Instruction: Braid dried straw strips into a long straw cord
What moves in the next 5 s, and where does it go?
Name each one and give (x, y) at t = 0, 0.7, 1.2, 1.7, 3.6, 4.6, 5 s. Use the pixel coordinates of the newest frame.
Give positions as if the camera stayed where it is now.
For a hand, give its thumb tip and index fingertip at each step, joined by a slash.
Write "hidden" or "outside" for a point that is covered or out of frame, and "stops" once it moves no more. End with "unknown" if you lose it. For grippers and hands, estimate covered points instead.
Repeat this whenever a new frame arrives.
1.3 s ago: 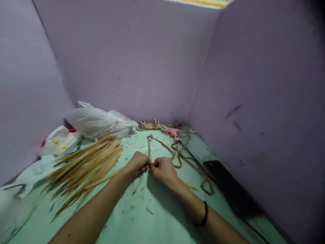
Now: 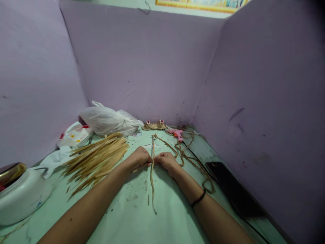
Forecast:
left hand: (152, 162)/(151, 165) (152, 154)/(153, 155) (154, 161)/(152, 162) (154, 160)/(152, 163) (154, 163)/(156, 165) (152, 162)/(151, 164) (152, 163)/(150, 165)

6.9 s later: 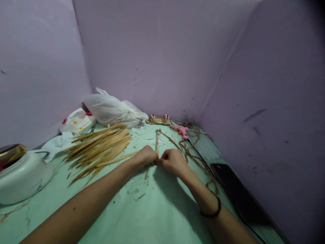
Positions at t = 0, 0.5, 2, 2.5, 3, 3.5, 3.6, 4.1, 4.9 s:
dried straw strip: hidden hidden hidden (126, 157) (118, 159) (118, 159) (118, 159) (129, 164) (131, 178)
left hand: (157, 162)/(155, 161) (157, 159)/(152, 159) (133, 154)/(135, 154) (114, 144)/(116, 142) unknown

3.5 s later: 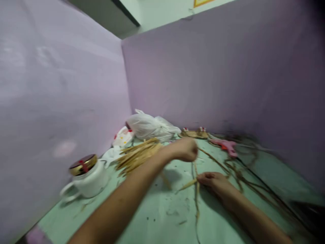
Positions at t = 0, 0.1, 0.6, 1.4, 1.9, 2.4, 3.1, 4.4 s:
dried straw strip: (165, 179) (165, 179) (167, 179) (171, 196) (173, 196) (175, 194) (180, 222) hidden
left hand: (172, 148)/(180, 153) (177, 168)/(182, 170) (164, 178)/(168, 180) (193, 183)/(190, 185) (197, 181)/(193, 184) (198, 181)/(195, 182) (200, 184)/(198, 186) unknown

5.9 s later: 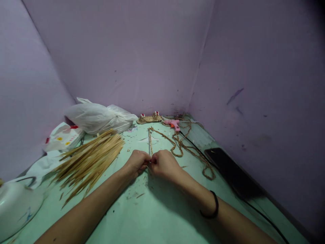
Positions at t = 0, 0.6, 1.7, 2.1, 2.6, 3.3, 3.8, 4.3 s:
left hand: (151, 160)/(147, 161) (150, 161)/(150, 163) (151, 161)/(152, 163) (151, 163)/(149, 165) (150, 163)/(147, 164) (148, 166)/(147, 170) (153, 164)/(149, 171) (149, 163)/(149, 166)

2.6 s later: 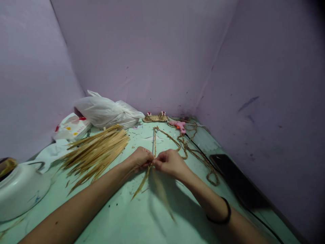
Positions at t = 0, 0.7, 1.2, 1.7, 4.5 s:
left hand: (155, 161)/(152, 162) (153, 164)/(151, 167) (158, 163)/(154, 169) (154, 161)/(154, 164) (155, 161)/(154, 160)
right hand: (157, 161)/(157, 165) (157, 161)/(157, 163) (155, 160)/(156, 160) (155, 162)/(155, 162) (156, 137)/(158, 136)

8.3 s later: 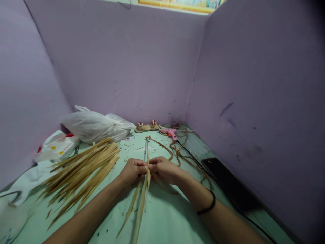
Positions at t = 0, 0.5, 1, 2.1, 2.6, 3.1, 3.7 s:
braided straw cord: (148, 156) (147, 162) (147, 163) (149, 162) stops
left hand: (150, 170)/(146, 174) (146, 175)/(144, 180) unknown
right hand: (147, 169)/(147, 168) (151, 176)/(151, 176) (150, 177)/(150, 175) (153, 176)/(152, 173) (155, 174)/(154, 170) stops

